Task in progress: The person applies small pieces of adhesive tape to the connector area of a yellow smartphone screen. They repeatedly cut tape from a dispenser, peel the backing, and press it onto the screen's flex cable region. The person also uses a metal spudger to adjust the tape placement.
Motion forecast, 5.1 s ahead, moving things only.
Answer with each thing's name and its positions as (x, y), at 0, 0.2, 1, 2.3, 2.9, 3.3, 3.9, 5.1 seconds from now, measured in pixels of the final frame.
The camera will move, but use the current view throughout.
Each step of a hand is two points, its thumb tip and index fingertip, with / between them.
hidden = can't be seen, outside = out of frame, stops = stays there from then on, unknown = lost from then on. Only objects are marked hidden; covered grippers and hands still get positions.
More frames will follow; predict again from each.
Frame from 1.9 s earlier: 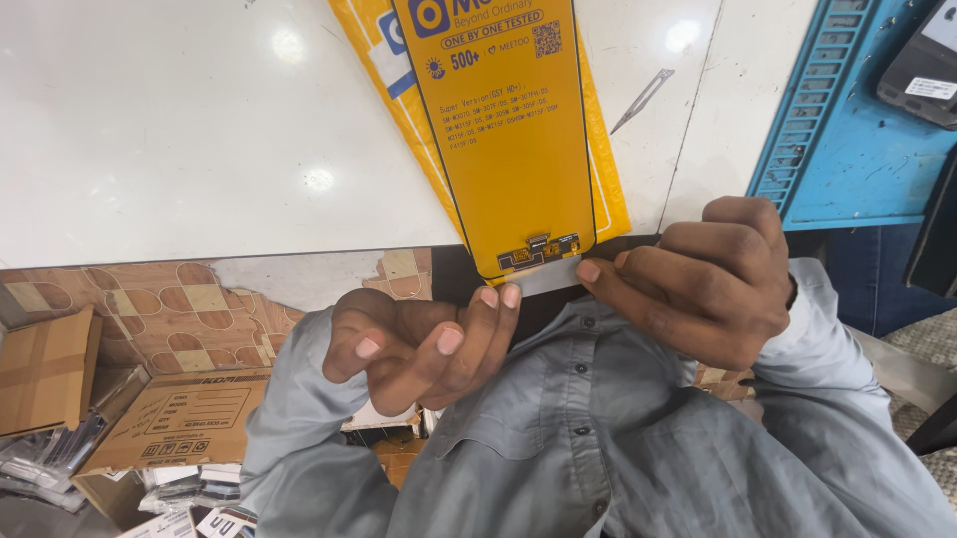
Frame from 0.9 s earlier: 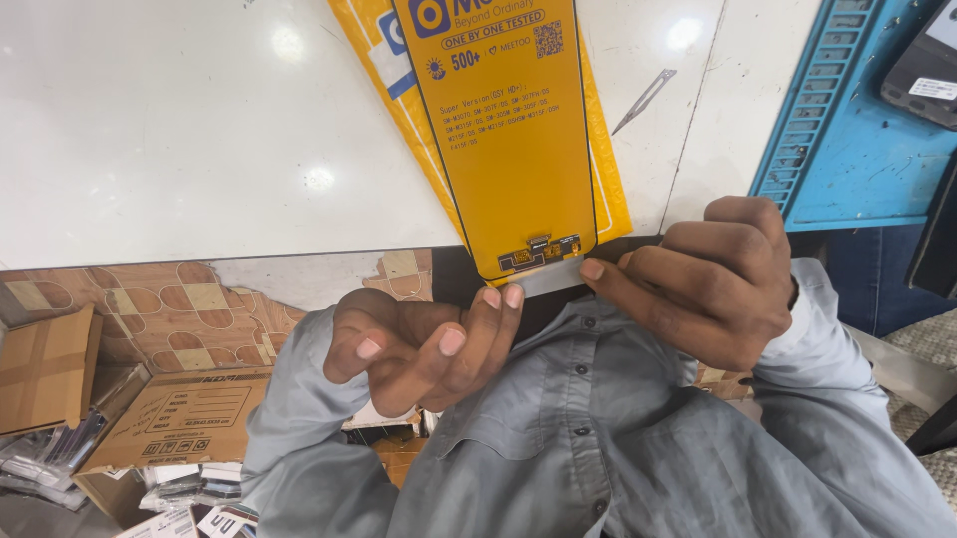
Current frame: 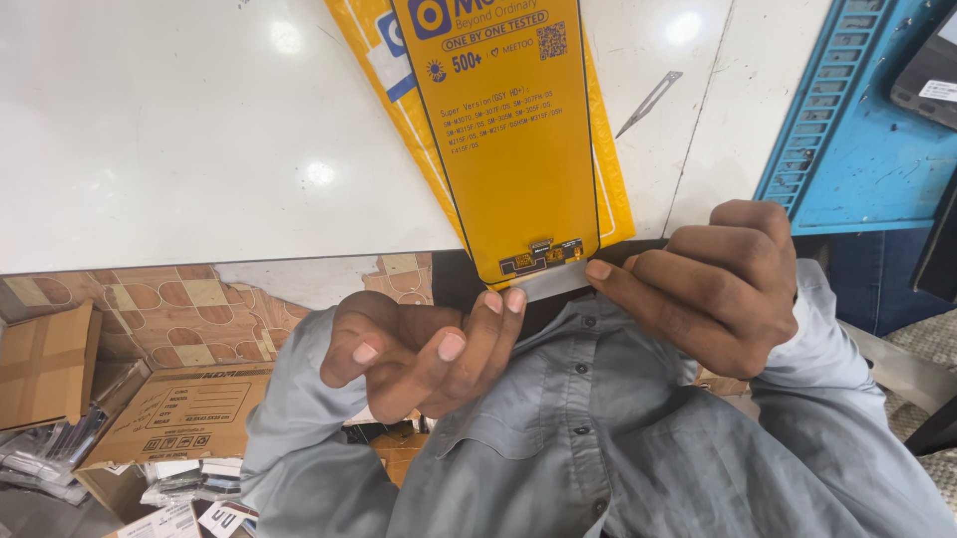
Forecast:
left hand: (489, 331)/(504, 297) (493, 332)/(507, 299) (499, 343)/(504, 300) (501, 337)/(504, 296) (512, 336)/(515, 301) (506, 307)/(509, 299) (506, 311)/(507, 303) (499, 313)/(504, 299)

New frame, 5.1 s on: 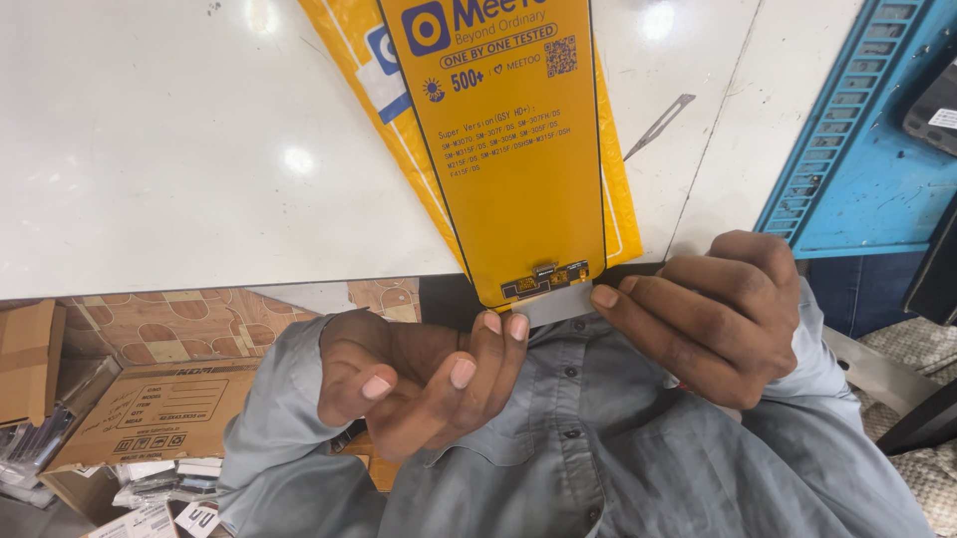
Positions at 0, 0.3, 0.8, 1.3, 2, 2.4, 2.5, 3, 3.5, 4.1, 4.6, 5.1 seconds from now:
yellow smartphone screen: (505, 126) (505, 126) (505, 126) (505, 126) (505, 126) (505, 126) (505, 126) (505, 126) (505, 126) (505, 140) (527, 217) (611, 410)
translucent tape strip: (556, 305) (557, 304) (559, 303) (554, 303) (541, 287) (553, 273) (550, 272) (546, 273) (536, 267) (538, 263) (546, 319) (608, 448)
left hand: (494, 334)/(500, 318) (495, 334)/(501, 318) (494, 334)/(502, 316) (496, 354)/(498, 314) (508, 335)/(506, 313) (501, 334)/(512, 281) (501, 335)/(513, 278) (499, 335)/(509, 278) (496, 325)/(505, 275) (472, 278)/(489, 262) (509, 323)/(507, 311) (547, 416)/(561, 469)
right hand: (609, 306)/(601, 289) (608, 305)/(602, 285) (611, 304)/(604, 284) (583, 300)/(601, 279) (568, 287)/(608, 262) (566, 284)/(608, 253) (569, 282)/(614, 245) (592, 263)/(640, 224) (581, 301)/(574, 271) (591, 263)/(579, 236) (607, 298)/(588, 300) (675, 406)/(679, 457)

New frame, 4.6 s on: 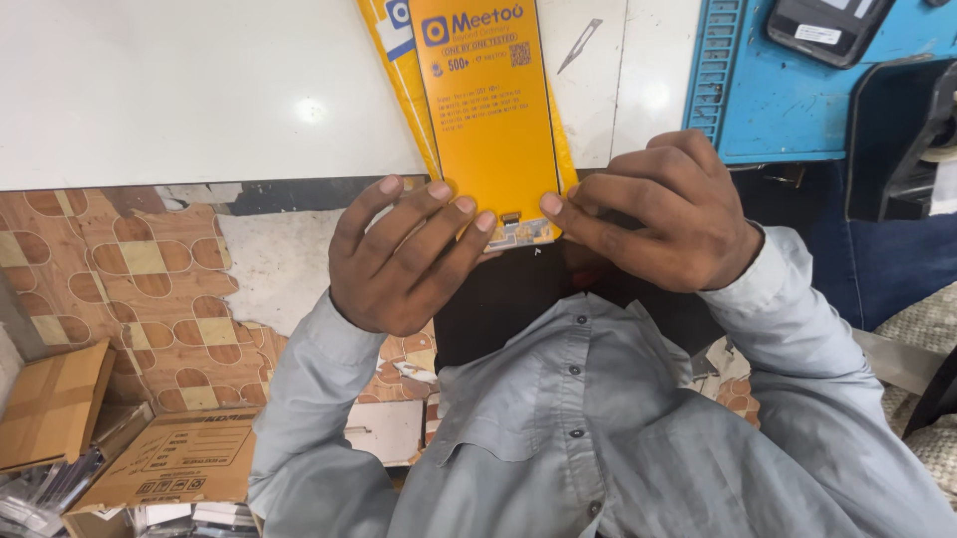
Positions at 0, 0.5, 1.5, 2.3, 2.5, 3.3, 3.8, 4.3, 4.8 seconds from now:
yellow smartphone screen: (487, 114) (541, 205) (550, 400) (578, 385) (572, 355) (576, 331) stops
translucent tape strip: (520, 233) (558, 283) hidden hidden hidden hidden hidden hidden hidden
metal scalpel blade: (580, 45) (580, 45) hidden (642, 372) (635, 367) (614, 353) stops
left hand: (490, 246)/(484, 220) (510, 274)/(512, 287) (558, 402)/(566, 375) (564, 425)/(593, 411) (562, 405)/(590, 384) (558, 393)/(587, 370) stops
right hand: (576, 218)/(552, 202) (619, 253)/(608, 257) (717, 156)/(727, 173) (664, 359)/(657, 345) (643, 353)/(639, 346) (635, 386)/(623, 370) (618, 378)/(611, 368) (619, 382)/(612, 371) (623, 389)/(618, 372)

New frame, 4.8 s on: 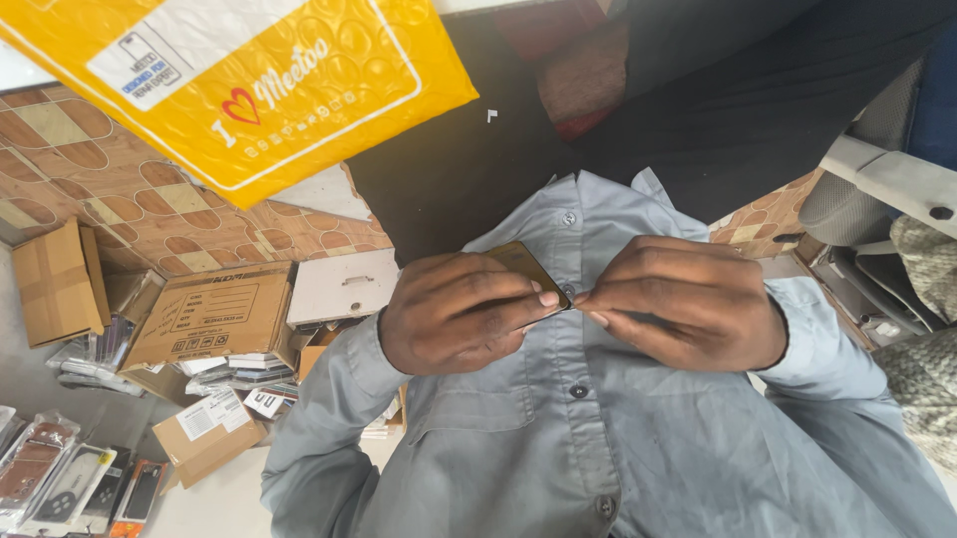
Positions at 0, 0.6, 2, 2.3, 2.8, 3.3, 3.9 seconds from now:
yellow smartphone screen: (523, 273) (523, 274) (505, 294) (525, 293) (471, 333) (498, 362) (547, 385)
translucent tape strip: hidden hidden (513, 308) (545, 305) (586, 378) (634, 404) (661, 426)
metal scalpel blade: (574, 305) hidden hidden (619, 207) (642, 318) (731, 322) (786, 359)
left hand: (520, 316)/(551, 302) (526, 323)/(549, 302) (521, 307)/(535, 259) (528, 311)/(567, 246) (521, 304)/(543, 263) (556, 326)/(598, 283) (591, 354)/(658, 322)
right hand: (597, 314)/(591, 296) (592, 316)/(587, 301) (663, 238)/(667, 222) (654, 205)/(654, 183) (681, 312)/(685, 298) (745, 326)/(755, 311) (823, 355)/(828, 332)

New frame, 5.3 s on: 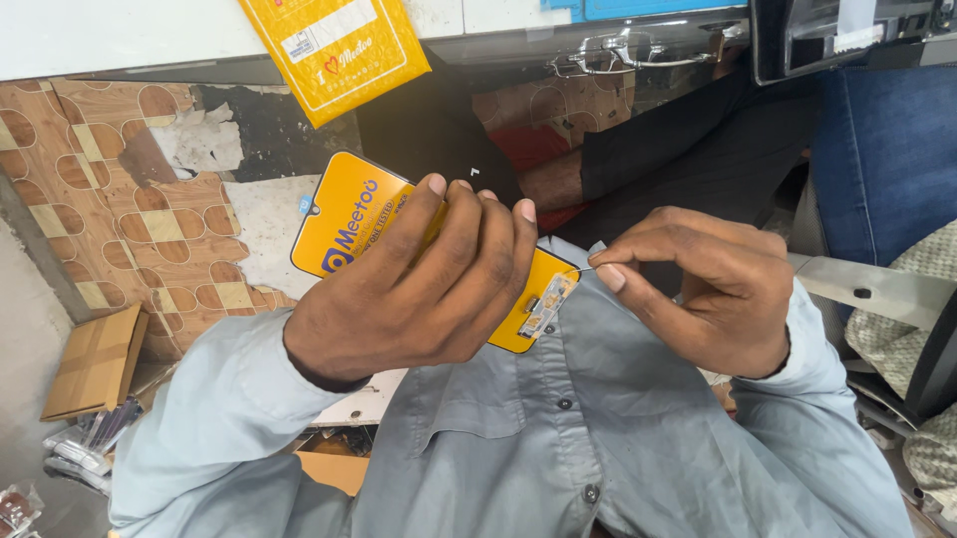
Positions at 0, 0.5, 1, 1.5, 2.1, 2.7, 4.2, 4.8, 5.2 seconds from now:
yellow smartphone screen: (434, 254) (434, 256) (433, 256) (435, 253) (446, 259) (439, 252) outside stops
translucent tape strip: (547, 305) (548, 307) (544, 308) (545, 311) (563, 327) (558, 350) hidden hidden hidden
metal scalpel blade: (586, 267) (583, 274) (575, 283) hidden hidden hidden hidden hidden outside
left hand: (496, 249)/(511, 195) (496, 252)/(512, 197) (496, 253)/(512, 197) (498, 255)/(519, 197) (498, 260)/(518, 204) (480, 249)/(505, 193) (327, 140)/outside (444, 145)/outside (558, 192)/(581, 26)
right hand: (605, 271)/(608, 254) (602, 278)/(602, 260) (585, 304)/(591, 273) (568, 295)/(585, 274) (577, 331)/(595, 314) (580, 366)/(595, 346) outside outside outside

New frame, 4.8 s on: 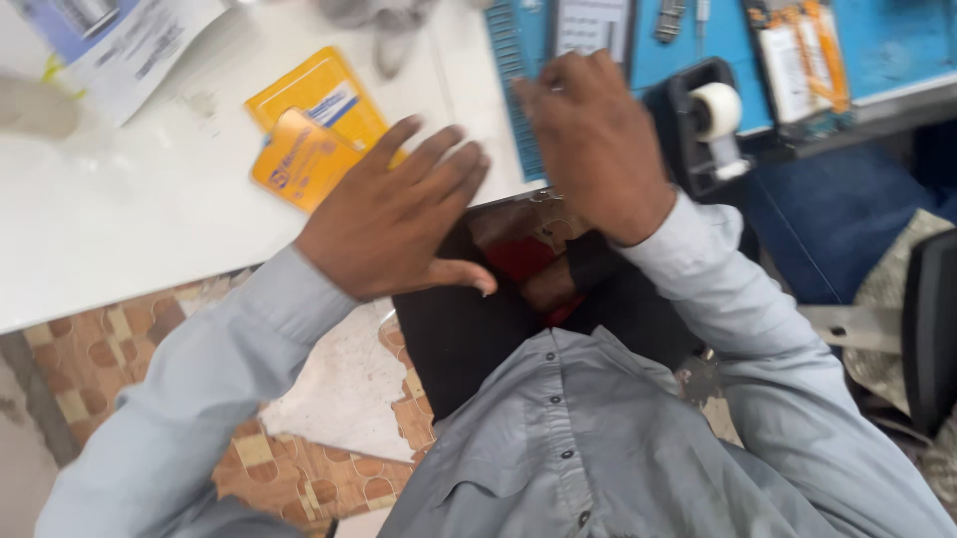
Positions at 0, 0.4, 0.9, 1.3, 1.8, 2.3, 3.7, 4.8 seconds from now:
translucent tape strip: hidden hidden hidden hidden (734, 205) (692, 235) (445, 266) (458, 289)
left hand: (492, 291)/(474, 156) (588, 311)/(581, 203) (733, 213)/(757, 92) (719, 200)/(753, 77) (709, 209)/(763, 99) (704, 216)/(767, 93) (452, 288)/(428, 291) (466, 308)/(449, 309)
right hand: (534, 115)/(518, 81) (765, 146)/(756, 153) (749, 148)/(727, 170) (754, 151)/(741, 169) (756, 205)/(744, 218) (719, 225)/(715, 241) (485, 206)/(479, 189) (475, 270)/(468, 255)

